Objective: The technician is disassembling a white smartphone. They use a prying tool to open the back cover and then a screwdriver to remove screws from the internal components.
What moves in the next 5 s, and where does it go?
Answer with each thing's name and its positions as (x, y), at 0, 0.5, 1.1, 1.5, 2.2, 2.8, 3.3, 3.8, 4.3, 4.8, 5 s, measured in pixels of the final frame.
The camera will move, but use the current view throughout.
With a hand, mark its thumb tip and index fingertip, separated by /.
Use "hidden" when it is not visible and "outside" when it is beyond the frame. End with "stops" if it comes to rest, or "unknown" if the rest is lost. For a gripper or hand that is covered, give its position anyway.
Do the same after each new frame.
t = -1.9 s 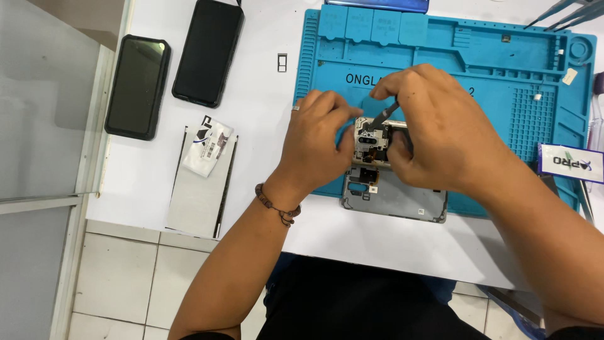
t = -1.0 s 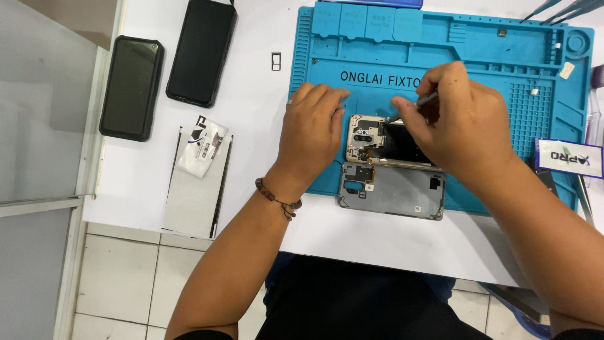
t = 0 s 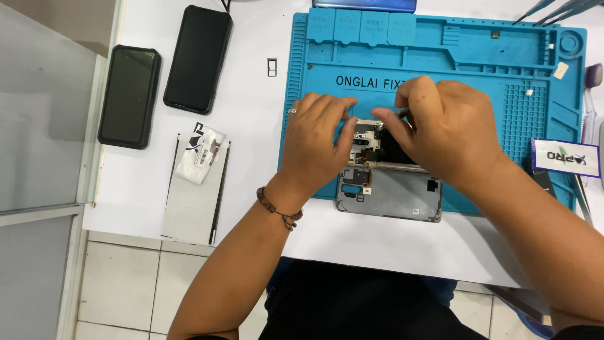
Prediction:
grey precision screwdriver: (403, 112) (414, 104) (420, 104) (425, 102) (406, 141) (408, 129) (408, 126) (415, 143) (400, 160) (397, 152) (412, 143)
left hand: (351, 118)/(355, 105) (377, 132)/(374, 126) (353, 117)/(355, 117) (365, 122)/(362, 130) (340, 108)/(342, 110) (341, 112)/(349, 105) (370, 147)/(381, 133) (345, 114)/(349, 111) (342, 114)/(349, 113) (352, 125)/(358, 123) (373, 161)/(379, 148)
right hand: (378, 121)/(405, 99) (399, 106)/(426, 86) (405, 107)/(429, 87) (414, 100)/(441, 83) (386, 136)/(411, 128) (388, 145)/(415, 114) (391, 130)/(418, 111) (404, 142)/(423, 125) (381, 156)/(404, 154) (421, 169)/(400, 138) (397, 147)/(421, 131)

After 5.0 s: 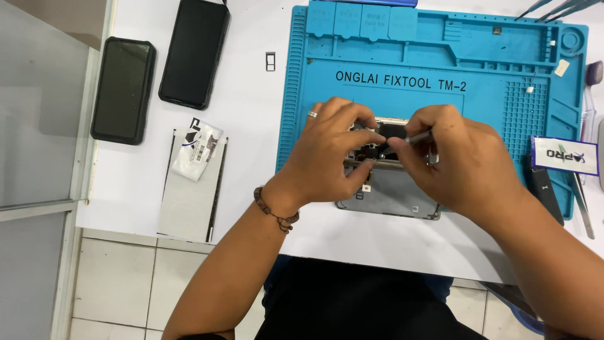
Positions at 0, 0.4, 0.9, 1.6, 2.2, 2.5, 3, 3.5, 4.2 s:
grey precision screwdriver: (412, 141) (404, 126) (396, 131) (395, 126) (389, 125) (373, 138) (363, 137) (366, 133) (398, 117)
left hand: (372, 159)/(379, 145) (349, 114)/(349, 114) (336, 111)/(340, 111) (349, 135)/(362, 127) (343, 115)/(341, 117) (339, 113)/(342, 114) (333, 117)/(338, 114) (333, 123)/(338, 120) (346, 137)/(343, 140)
right hand: (397, 145)/(421, 129) (395, 126)/(419, 109) (371, 133)/(407, 123) (372, 136)/(400, 115) (370, 128)/(392, 113) (350, 134)/(381, 129) (388, 144)/(367, 128) (350, 141)/(370, 122) (383, 114)/(408, 102)

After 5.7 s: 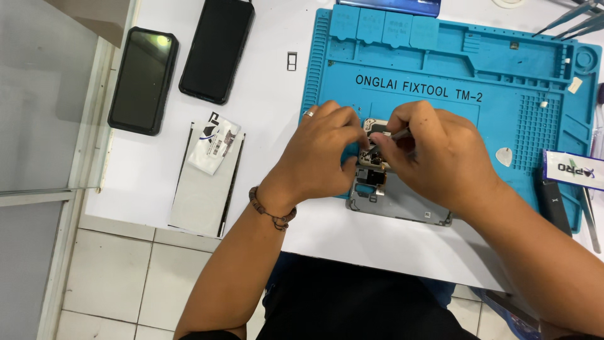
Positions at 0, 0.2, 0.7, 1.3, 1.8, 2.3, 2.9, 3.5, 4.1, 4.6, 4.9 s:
grey precision screwdriver: (397, 136) (404, 133) (412, 145) (396, 160) (394, 155) (457, 137) (513, 147) (493, 154) (507, 148) (554, 141) (522, 122)
left hand: (346, 156)/(360, 151) (367, 153)/(360, 152) (355, 119)/(358, 121) (356, 120)/(357, 121) (357, 144)/(366, 138) (361, 124)/(357, 127) (372, 116)/(371, 112) (384, 123)/(384, 123) (451, 165)/(450, 151) (460, 137)/(447, 143) (368, 107)/(370, 109)
right hand: (377, 136)/(399, 127) (389, 132)/(415, 119) (400, 142)/(422, 133) (373, 162)/(400, 148) (401, 168)/(398, 143) (445, 132)/(475, 121) (501, 145)/(528, 135) (492, 163)/(508, 146) (499, 149)/(519, 137) (532, 134)/(584, 124) (510, 119)/(545, 108)

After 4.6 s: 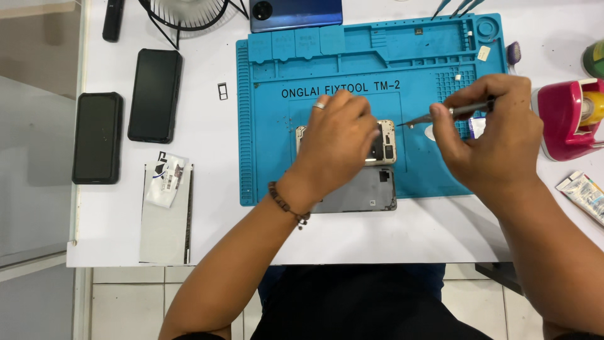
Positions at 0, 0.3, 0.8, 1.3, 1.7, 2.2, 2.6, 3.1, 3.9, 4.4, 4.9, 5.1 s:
grey precision screwdriver: (449, 112) (423, 101) (402, 101) (395, 107) (404, 100) (412, 98) (428, 100) (409, 108) (421, 102) (426, 109) (410, 118) (408, 119)
left hand: (374, 127)/(366, 134) (290, 118)/(293, 118) (287, 120)/(291, 118) (287, 117)/(291, 116) (362, 122)/(362, 112) (386, 118)/(380, 122) (315, 106)/(315, 115) (292, 121)/(292, 123) (391, 126)/(390, 118) (327, 109)/(329, 109) (295, 122)/(299, 119) (323, 120)/(326, 117)
right hand: (431, 110)/(467, 92) (413, 101)/(436, 85) (386, 104)/(414, 89) (401, 120)/(399, 95) (403, 120)/(409, 83) (401, 102)/(423, 81) (418, 101)/(441, 85) (406, 129)/(413, 94) (403, 115)/(426, 85) (413, 111)/(434, 96) (403, 135)/(414, 98) (425, 132)/(404, 106)

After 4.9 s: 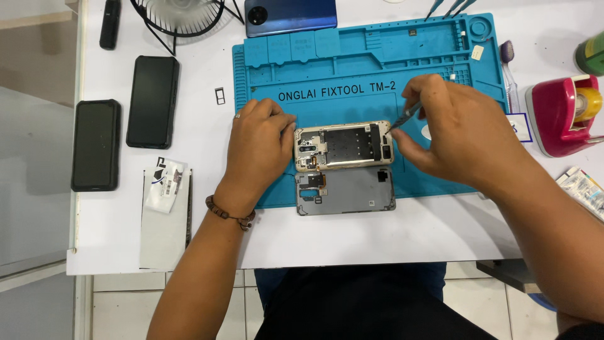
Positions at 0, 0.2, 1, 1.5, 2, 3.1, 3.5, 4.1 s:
grey precision screwdriver: (405, 116) (403, 117) (421, 107) (413, 115) (412, 112) (411, 154) (414, 148) (429, 144)
left hand: (291, 123)/(295, 121) (319, 120)/(322, 117) (369, 132)/(366, 122) (363, 147)/(357, 133) (378, 141)/(371, 134) (298, 127)/(303, 118) (352, 148)/(356, 141) (383, 158)/(385, 159)
right hand: (399, 133)/(409, 97) (420, 130)/(399, 105) (406, 107)/(430, 91) (390, 116)/(420, 103) (402, 112)/(424, 94) (415, 169)/(412, 147) (411, 159)/(417, 132) (423, 148)/(439, 130)

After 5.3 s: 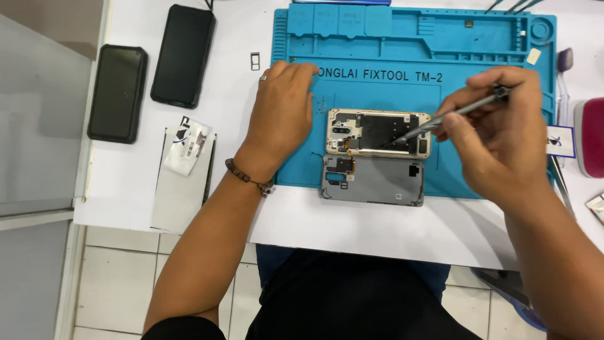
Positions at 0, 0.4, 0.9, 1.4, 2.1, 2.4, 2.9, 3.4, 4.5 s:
grey precision screwdriver: (451, 115) (360, 105) (356, 105) (350, 97) (350, 97) (348, 97) (392, 91) (343, 113) (286, 120)
left hand: (303, 92)/(317, 78) (325, 146)/(324, 125) (334, 151)/(331, 130) (336, 153)/(325, 139) (335, 152)/(327, 144) (335, 150)/(326, 148) (324, 146)/(319, 151) (287, 132)/(283, 127) (329, 151)/(271, 118)
right hand: (447, 116)/(473, 87) (356, 115)/(352, 77) (354, 114)/(350, 81) (344, 100)/(341, 75) (344, 94)/(340, 80) (343, 95)/(338, 81) (386, 88)/(392, 53) (340, 123)/(332, 88) (296, 133)/(264, 110)

